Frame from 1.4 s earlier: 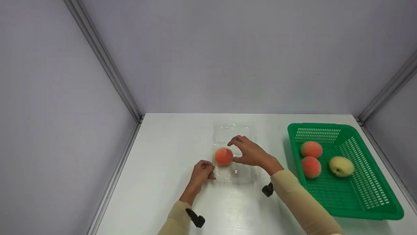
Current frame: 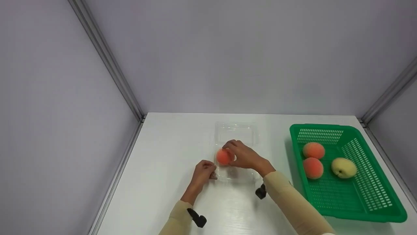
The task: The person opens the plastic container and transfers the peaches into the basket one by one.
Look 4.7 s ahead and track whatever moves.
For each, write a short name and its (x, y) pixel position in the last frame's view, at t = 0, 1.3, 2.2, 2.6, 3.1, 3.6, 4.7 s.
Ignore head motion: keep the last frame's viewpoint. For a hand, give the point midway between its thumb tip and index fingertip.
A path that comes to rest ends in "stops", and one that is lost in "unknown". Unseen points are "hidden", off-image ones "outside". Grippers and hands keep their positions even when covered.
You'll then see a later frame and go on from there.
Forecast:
right hand: (226, 155) (222, 160) stops

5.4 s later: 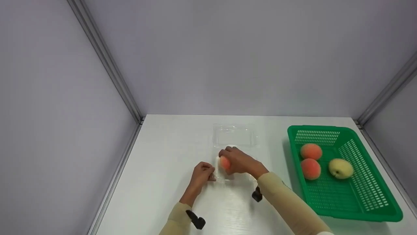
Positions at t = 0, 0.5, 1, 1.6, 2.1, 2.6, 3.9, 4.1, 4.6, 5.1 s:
orange-pink peach: (225, 163) (226, 162) (226, 161) (228, 160) (230, 160) (233, 159) (242, 154) (244, 154) (248, 153) (251, 152)
right hand: (224, 162) (225, 162) (224, 162) (226, 162) (228, 161) (231, 161) (239, 156) (241, 155) (245, 154) (247, 153)

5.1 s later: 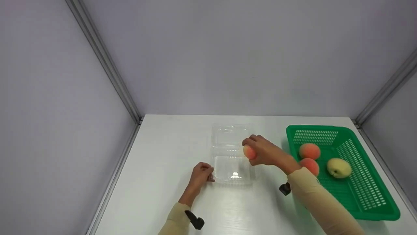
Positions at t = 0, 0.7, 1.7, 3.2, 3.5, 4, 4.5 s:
orange-pink peach: (250, 152) (256, 151) (265, 149) (276, 146) (279, 146) (285, 146) (290, 146)
right hand: (246, 153) (252, 151) (261, 148) (272, 145) (276, 145) (281, 145) (286, 146)

